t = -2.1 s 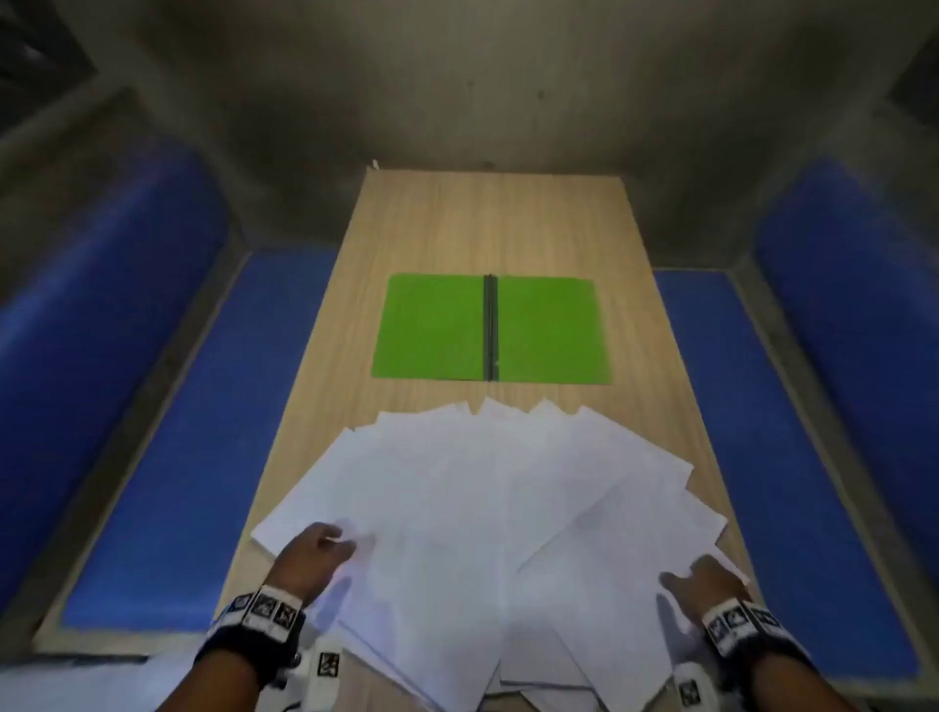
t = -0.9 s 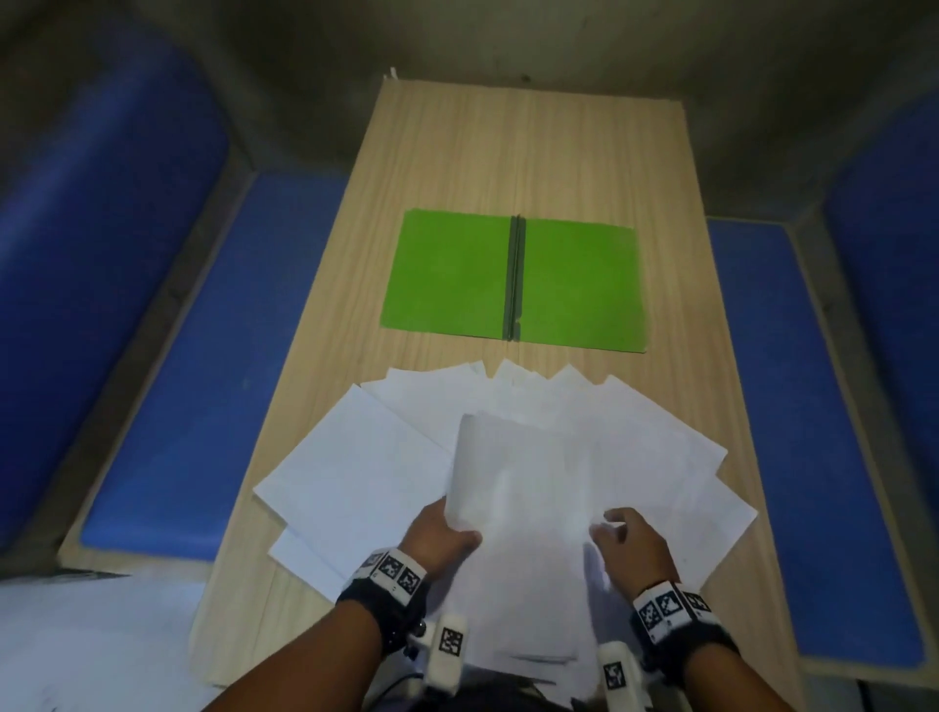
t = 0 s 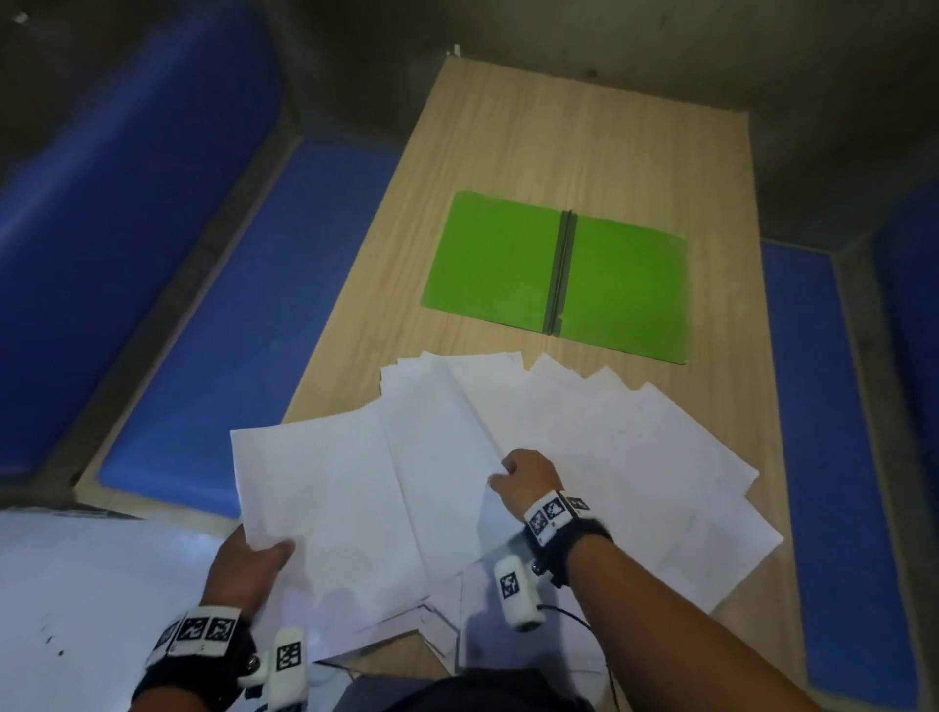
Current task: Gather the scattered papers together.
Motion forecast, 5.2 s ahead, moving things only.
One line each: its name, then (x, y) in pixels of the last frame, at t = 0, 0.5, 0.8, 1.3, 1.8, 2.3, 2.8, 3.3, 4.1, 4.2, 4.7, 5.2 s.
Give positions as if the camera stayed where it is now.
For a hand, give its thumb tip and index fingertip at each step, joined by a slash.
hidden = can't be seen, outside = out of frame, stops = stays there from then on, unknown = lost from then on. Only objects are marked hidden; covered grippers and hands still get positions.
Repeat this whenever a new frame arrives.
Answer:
stack of white papers: (337, 521) (382, 509) (379, 515) (366, 517) (361, 517) (341, 514) (361, 533) (362, 531) (517, 508) (511, 505) (435, 482) (433, 502)
bunch of white paper sheets: (528, 462) (505, 561) (505, 543) (462, 458) (501, 442) (519, 529) (497, 538) (489, 537) hidden hidden hidden hidden
bunch of white paper sheets: hidden hidden hidden hidden hidden hidden hidden hidden hidden hidden (625, 519) (586, 512)
left hand: (291, 547)/(278, 525) (343, 509)/(337, 488) (345, 513)/(339, 493) (330, 519)/(323, 498) (325, 519)/(314, 497) (301, 526)/(288, 506) (327, 539)/(315, 518) (334, 531)/(327, 511) (449, 470)/(449, 473) (436, 463)/(453, 476) (397, 510)/(382, 476) (388, 526)/(386, 498)
right hand: (496, 478)/(505, 481) (570, 537)/(615, 524) (567, 534)/(574, 527) (499, 461)/(540, 444) (550, 441)/(564, 434) (572, 502)/(588, 507) (557, 524)/(567, 523) (518, 531)/(542, 520) (582, 492)/(592, 466) (559, 515)/(580, 479) (642, 518)/(692, 546) (612, 501)/(622, 509)

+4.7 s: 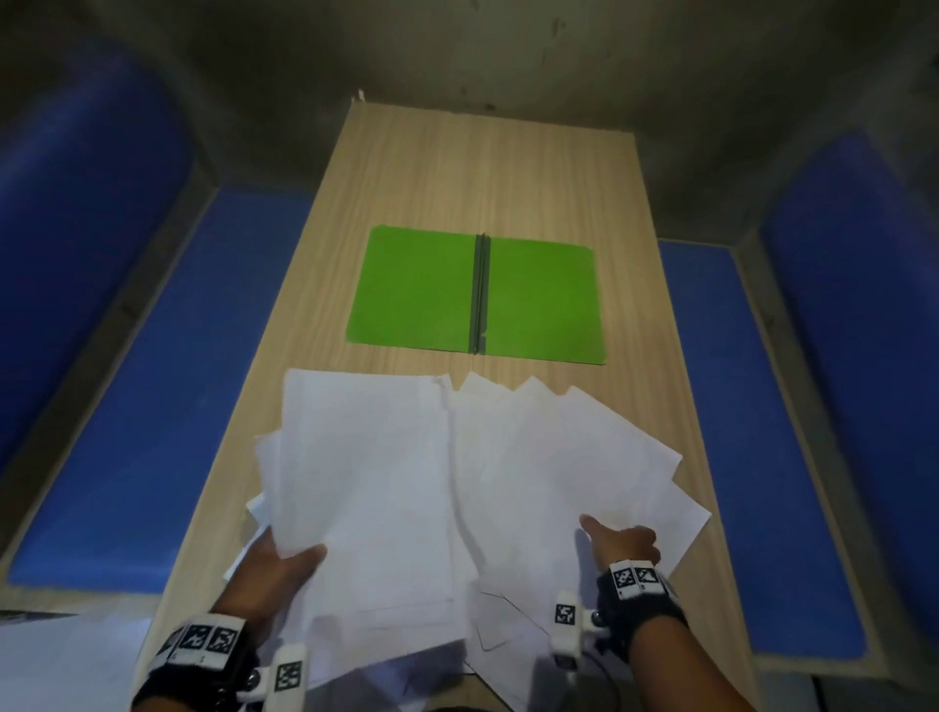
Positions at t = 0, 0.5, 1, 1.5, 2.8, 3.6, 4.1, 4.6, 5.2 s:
stack of white papers: (370, 517) (371, 538) (309, 525) (346, 536) (282, 544) (280, 543) (279, 534) (336, 544) (337, 543)
bunch of white paper sheets: (565, 521) (526, 521) (518, 525) (499, 502) (424, 510) (412, 495) (534, 521) (514, 538) (516, 537)
left hand: (330, 552)/(315, 519) (325, 571)/(322, 542) (265, 561)/(249, 531) (302, 565)/(283, 538) (242, 582)/(226, 550) (243, 581)/(227, 551) (235, 570)/(218, 545) (286, 577)/(275, 549) (284, 582)/(271, 554)
right hand: (579, 517)/(630, 536) (547, 505)/(560, 511) (565, 501)/(574, 499) (522, 498)/(533, 489) (469, 501)/(490, 467) (440, 469)/(464, 432) (577, 503)/(599, 501) (568, 531)/(600, 521) (590, 530)/(598, 534)

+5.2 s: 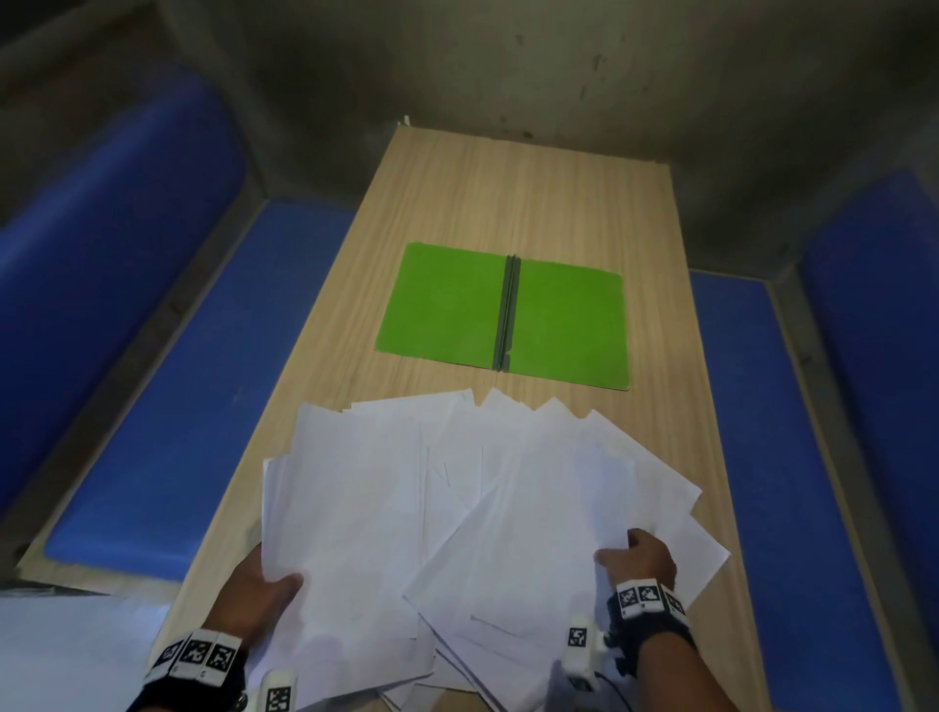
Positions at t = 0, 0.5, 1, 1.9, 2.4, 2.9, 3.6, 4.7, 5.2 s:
stack of white papers: (352, 546) (358, 520) (460, 556) (313, 514) (245, 571) (286, 540) (311, 550) (313, 542) (298, 543)
bunch of white paper sheets: (528, 558) (591, 542) hidden hidden hidden hidden hidden hidden hidden
bunch of white paper sheets: hidden hidden hidden hidden (469, 502) (524, 560) (498, 516) (675, 427) (504, 582)
left hand: (299, 578)/(288, 550) (312, 545)/(307, 511) (395, 532)/(397, 527) (273, 560)/(266, 529) (213, 618)/(188, 606) (243, 576)/(229, 562) (279, 586)/(257, 567) (276, 575)/(260, 555) (266, 578)/(251, 559)
right hand: (605, 557)/(612, 563) (661, 530)/(664, 508) (534, 536)/(559, 507) (492, 493)/(504, 475) (431, 531)/(435, 503) (562, 537)/(596, 529) (523, 510)/(551, 505) (671, 457)/(660, 469) (552, 546)/(557, 529)

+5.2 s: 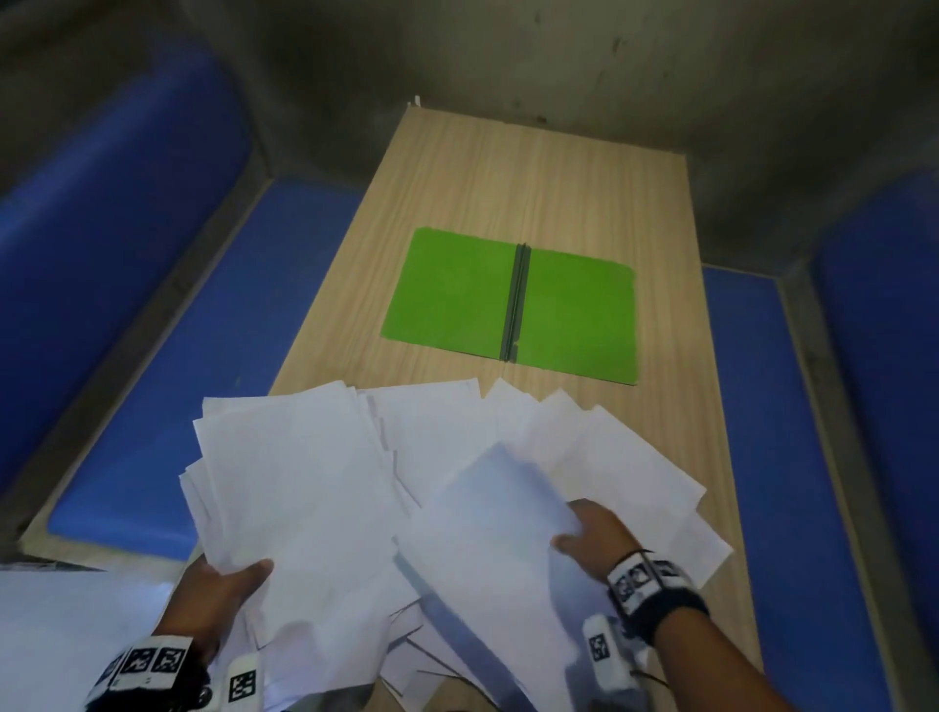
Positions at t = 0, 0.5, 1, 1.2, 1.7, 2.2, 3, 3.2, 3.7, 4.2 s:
stack of white papers: (301, 529) (301, 519) (361, 532) (372, 535) (379, 538) (378, 540) (322, 528) (275, 534) (260, 545) (248, 484)
bunch of white paper sheets: (506, 573) (529, 561) (602, 523) (600, 526) (590, 539) (567, 533) (621, 487) (469, 513) (413, 545) (520, 508)
left hand: (268, 562)/(254, 542) (273, 557)/(259, 542) (320, 562)/(306, 542) (336, 567)/(316, 544) (329, 566)/(321, 547) (330, 570)/(316, 551) (278, 560)/(268, 543) (240, 561)/(230, 542) (243, 578)/(234, 560) (221, 526)/(211, 513)
right hand: (556, 539)/(561, 522) (576, 544)/(582, 533) (643, 535)/(663, 532) (651, 524)/(664, 519) (646, 543)/(661, 525) (593, 534)/(608, 527) (658, 496)/(658, 484) (516, 499)/(524, 487) (447, 528)/(461, 518) (572, 519)/(572, 496)

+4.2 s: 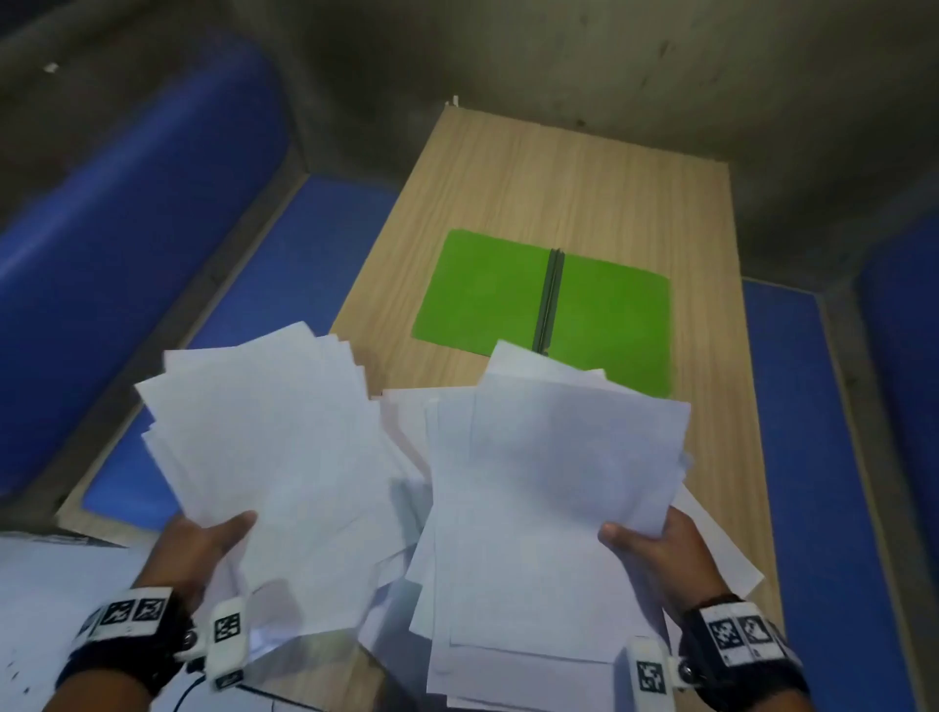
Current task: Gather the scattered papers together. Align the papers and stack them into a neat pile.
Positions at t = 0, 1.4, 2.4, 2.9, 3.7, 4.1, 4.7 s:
stack of white papers: (279, 477) (559, 454) (561, 453) (568, 459) (569, 465) (569, 477) (565, 477)
left hand: (252, 517)/(242, 504) (522, 450)/(501, 411) (523, 461)/(507, 438) (516, 459)/(501, 436) (499, 405)/(479, 425) (499, 404)/(481, 431) (480, 395)/(471, 417)
right hand: (604, 536)/(604, 512) (596, 490)/(624, 454) (602, 477)/(615, 469) (616, 475)/(637, 461) (668, 444)/(655, 468) (669, 459)/(664, 471) (663, 462)/(664, 481)

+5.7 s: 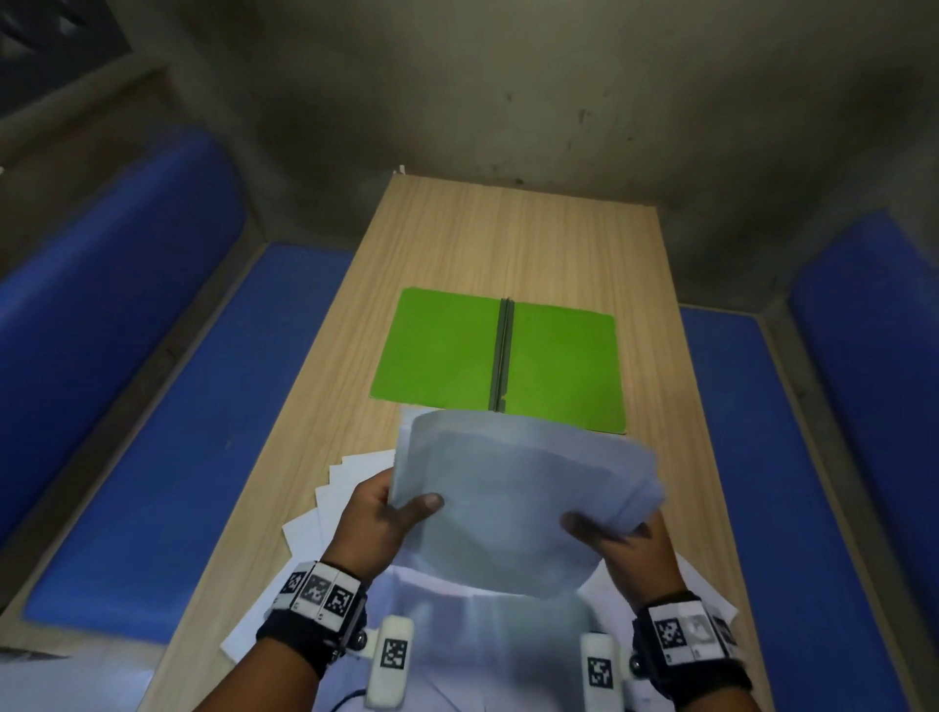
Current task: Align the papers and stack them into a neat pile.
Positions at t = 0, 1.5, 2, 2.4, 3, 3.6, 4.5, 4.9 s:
stack of white papers: (516, 499) (506, 507) (493, 503) (388, 524) (385, 591) (268, 595) (249, 622) (255, 623)
bunch of white paper sheets: hidden hidden hidden (558, 641) (537, 645) (516, 692) (458, 645) (524, 628)
left hand: (442, 498)/(435, 479) (458, 517)/(442, 499) (451, 507)/(433, 499) (346, 535)/(335, 529) (341, 595)/(325, 589) (236, 601)/(215, 606) (220, 634)/(192, 651) (212, 639)/(182, 658)
right hand: (567, 516)/(584, 483) (550, 546)/(567, 512) (566, 521)/(567, 504) (605, 631)/(640, 671) (558, 621)/(601, 593) (553, 669)/(561, 612) (496, 622)/(525, 614) (581, 593)/(593, 586)

